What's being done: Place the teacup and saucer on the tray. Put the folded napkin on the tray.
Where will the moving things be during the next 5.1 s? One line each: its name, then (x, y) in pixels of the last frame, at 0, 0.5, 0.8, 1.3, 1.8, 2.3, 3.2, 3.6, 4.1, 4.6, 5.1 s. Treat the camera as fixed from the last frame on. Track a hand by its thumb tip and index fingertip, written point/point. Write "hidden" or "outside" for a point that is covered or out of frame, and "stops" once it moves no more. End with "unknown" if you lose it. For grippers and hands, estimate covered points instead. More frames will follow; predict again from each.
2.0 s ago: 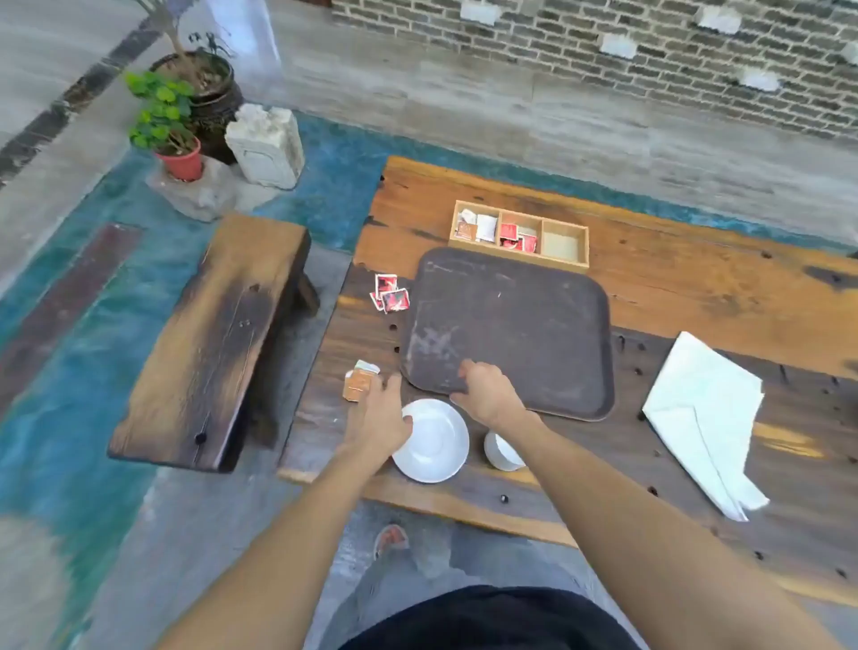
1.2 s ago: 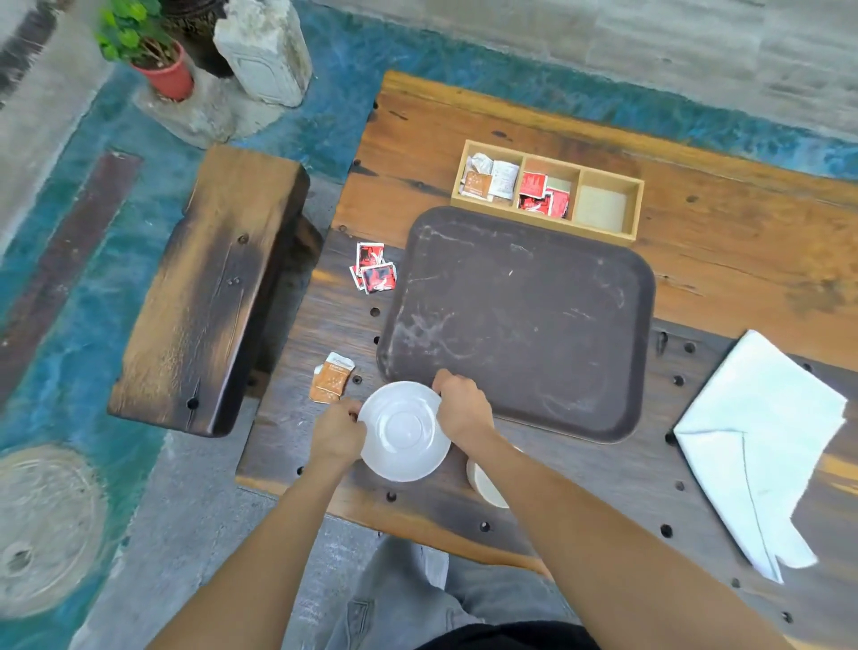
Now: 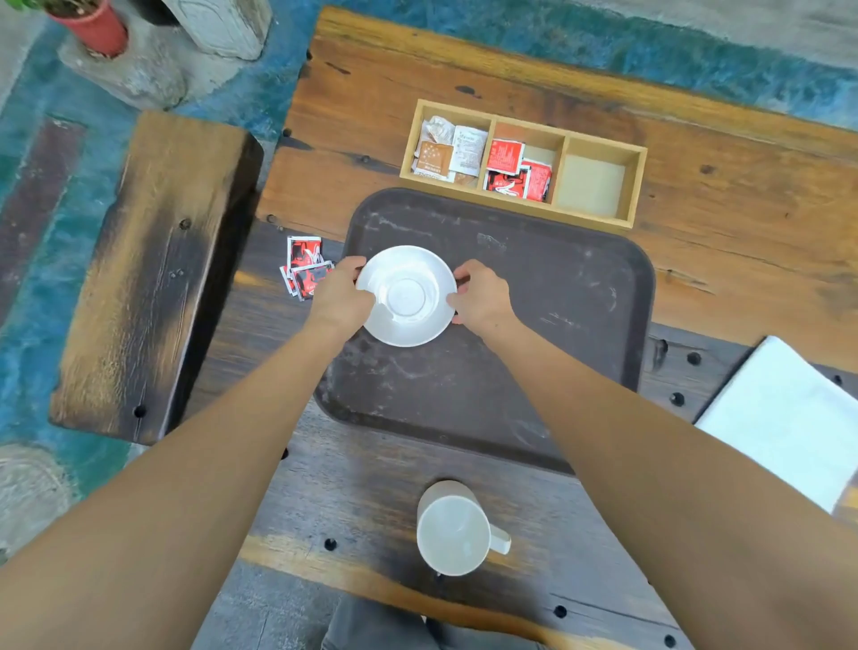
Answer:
white teacup: (453, 531) (453, 531) (453, 531) (452, 527) (453, 470) (410, 285) (401, 282) stops
white cloth napkin: (784, 422) (784, 422) (784, 422) (784, 422) (784, 422) (784, 422) (784, 422) (784, 422) (784, 422) (753, 455) (788, 467)
left hand: (363, 299)/(365, 264) (368, 329)/(372, 281) (361, 348)/(368, 287) (349, 383)/(346, 328) (359, 389)/(348, 327) (371, 399)/(349, 328) (369, 397)/(351, 331) (366, 411)/(370, 344) (444, 458)/(462, 386) (615, 482)/(631, 421) (733, 494)/(737, 437)
right hand: (460, 300)/(456, 284) (490, 403)/(488, 380) (488, 526)/(494, 508) (486, 539)/(485, 521) (492, 479)/(478, 483) (443, 305)/(434, 313) (404, 309)/(433, 304) (434, 391)/(472, 360) (547, 478)/(580, 447) (808, 574)/(823, 555) outside

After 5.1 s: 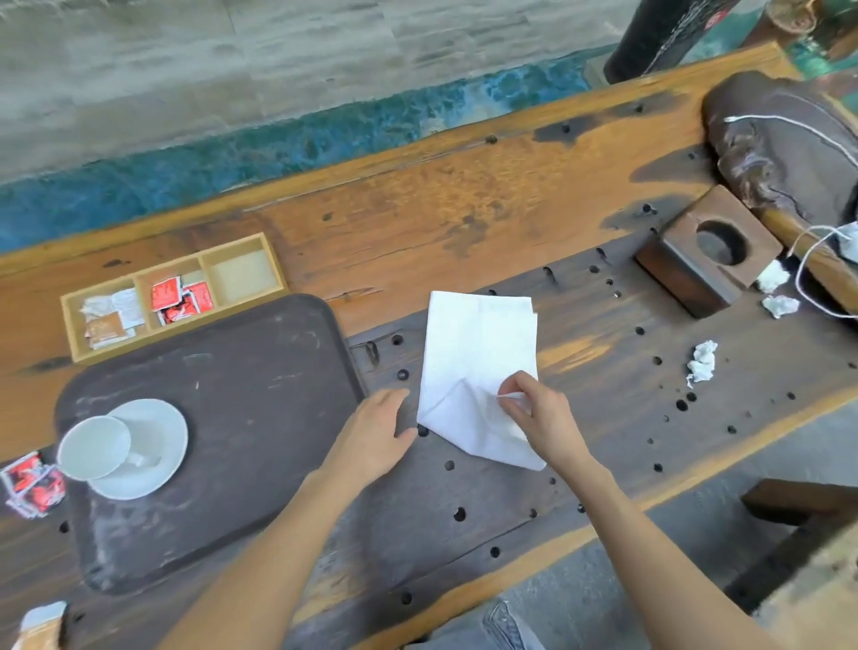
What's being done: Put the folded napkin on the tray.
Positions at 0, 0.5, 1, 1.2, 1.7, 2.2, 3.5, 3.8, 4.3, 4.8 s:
white cloth napkin: (480, 373) (415, 391) (331, 320) (300, 332) (240, 295) (262, 337) (331, 427) stops
left hand: (414, 426)/(406, 384) (374, 377)/(373, 345) (196, 370)/(204, 350) (124, 400)/(141, 388) outside outside (168, 429)/(170, 428) (181, 422)/(184, 403) (298, 389)/(307, 366) (297, 387)/(304, 377)
right hand: (507, 402)/(508, 404) (375, 334)/(387, 356) (325, 189)/(342, 216) (337, 186)/(358, 204) (387, 130)/(385, 136) (452, 261)/(447, 268) (430, 338)/(440, 345) (430, 343)/(443, 346) (360, 466)/(358, 478) (348, 486)/(347, 487)

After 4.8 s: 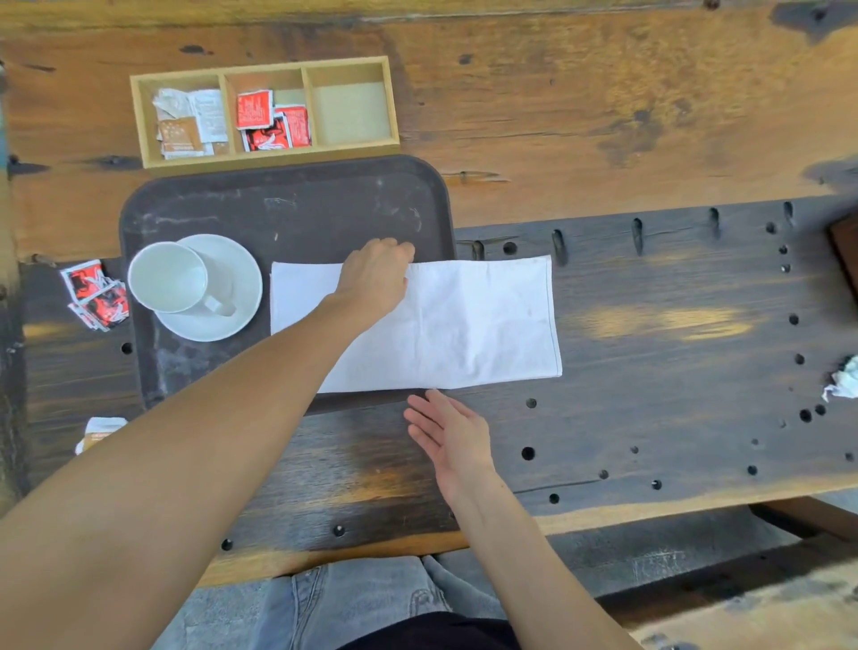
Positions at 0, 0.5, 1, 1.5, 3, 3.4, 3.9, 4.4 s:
white cloth napkin: (418, 326) (419, 317) (420, 319) (415, 318) (410, 341) (411, 342) (415, 336) (429, 349)
left hand: (391, 271)/(399, 261) (343, 280)/(350, 270) (289, 314)/(296, 296) (295, 427)/(293, 432) (284, 430)/(268, 422) (290, 393)/(286, 383) (387, 291)/(398, 269) (389, 301)/(395, 293)
right hand: (431, 396)/(426, 395) (457, 368)/(447, 368) (516, 345)/(509, 362) (560, 324)/(580, 319) (564, 344)/(571, 339) (550, 379)/(546, 380) (423, 397)/(423, 404) (447, 405)/(449, 416)

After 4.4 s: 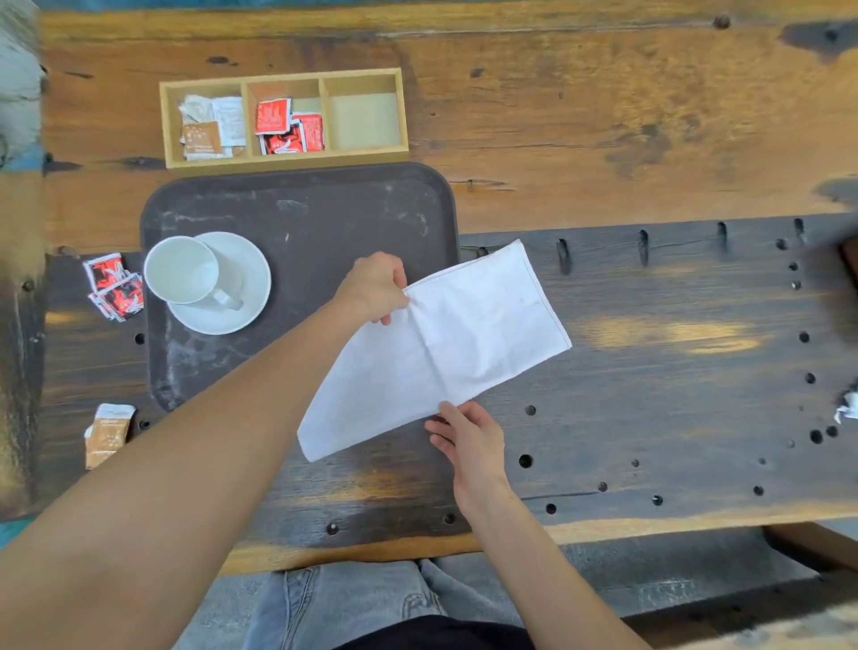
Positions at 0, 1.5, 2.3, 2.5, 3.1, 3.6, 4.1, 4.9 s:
white cloth napkin: (429, 350) (339, 208) (361, 351) (361, 361) (369, 364) (373, 330) stops
left hand: (392, 302)/(398, 294) (237, 187)/(249, 179) (307, 416)/(316, 408) (289, 386)/(309, 368) (381, 432)/(386, 441) (323, 368)/(309, 367) (319, 334)/(316, 327) (309, 334)/(314, 327)
right hand: (445, 406)/(446, 417) (442, 166)/(445, 160) (450, 408)/(438, 400) (473, 386)/(439, 370) (380, 316)/(378, 292) (422, 308)/(432, 284) (432, 311)/(452, 275) (436, 305)/(436, 299)

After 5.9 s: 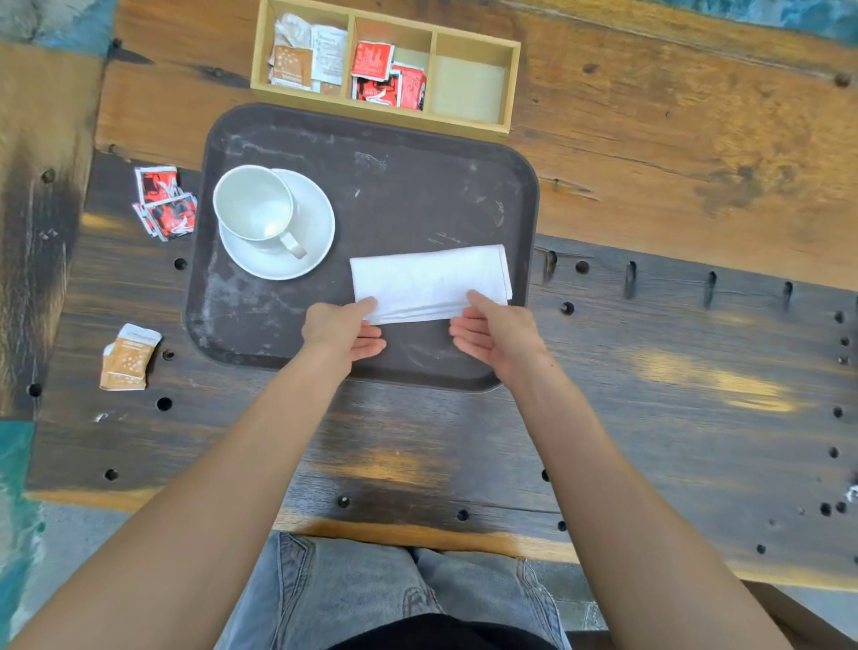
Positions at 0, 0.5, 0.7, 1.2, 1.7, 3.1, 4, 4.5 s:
white cloth napkin: (430, 283) (434, 284) (433, 288) (435, 290) (437, 294) (469, 242) (443, 286) (440, 291)
left hand: (377, 302)/(369, 318) (375, 314)/(366, 312) (368, 314)/(366, 312) (370, 316)/(361, 326) (357, 307)/(346, 309) (422, 266)/(430, 246) (417, 298)/(413, 310) (418, 281)/(394, 306)
right hand: (466, 295)/(462, 316) (482, 302)/(482, 307) (479, 322)/(476, 326) (491, 324)/(485, 343) (513, 315)/(510, 344) (467, 293)/(481, 265) (461, 290)/(474, 320) (459, 258)/(475, 302)

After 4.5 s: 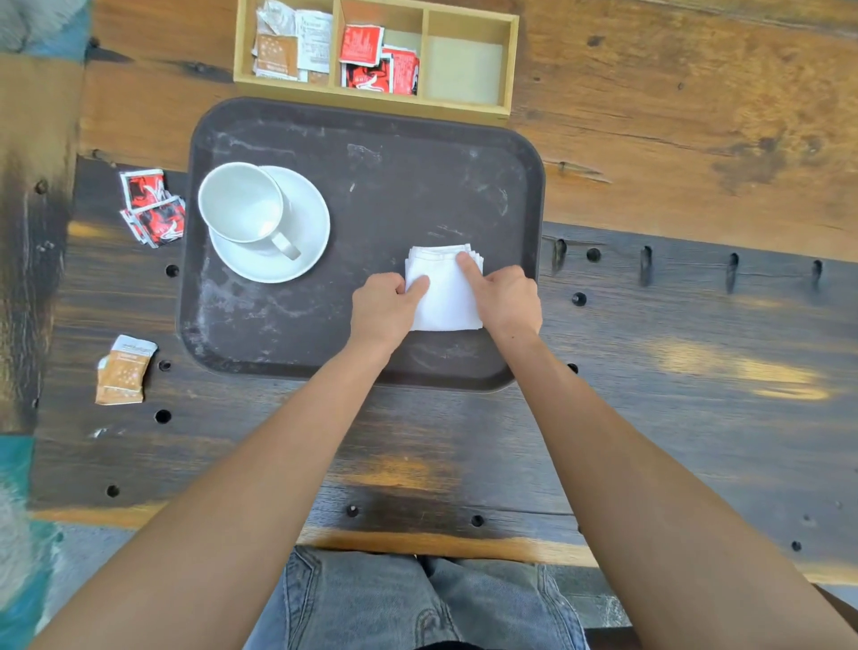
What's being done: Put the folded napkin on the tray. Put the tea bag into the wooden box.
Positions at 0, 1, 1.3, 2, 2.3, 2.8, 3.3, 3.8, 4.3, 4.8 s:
white saucer: (269, 225) (269, 225) (269, 225) (269, 225) (269, 231) (292, 195) (297, 195) (308, 189) stops
white teacup: (241, 204) (241, 204) (241, 204) (241, 204) (246, 204) (269, 163) stops
white cloth napkin: (444, 287) (462, 220) (467, 213) (463, 205) stops
bunch of orange and white tea bags: (125, 370) (125, 370) (125, 370) (125, 370) (125, 370) (125, 370) (125, 370) (133, 348) (152, 376) (152, 386)
left hand: (419, 277)/(395, 305) (426, 197)/(430, 190) (430, 190)/(434, 187) (305, 302)/(308, 296) (245, 269)/(225, 247) (266, 240)/(249, 212) (266, 240)/(246, 216) (150, 356)/(140, 318) (149, 402)/(128, 357) (136, 400)/(116, 368)
right hand: (462, 251)/(480, 297) (499, 199)/(498, 199) (507, 192)/(507, 193) (311, 239)/(321, 188) (281, 246)/(277, 175) (320, 183)/(288, 119) (317, 187)/(291, 114) (190, 220)/(159, 184) (162, 235)/(125, 169) (141, 207)/(131, 183)

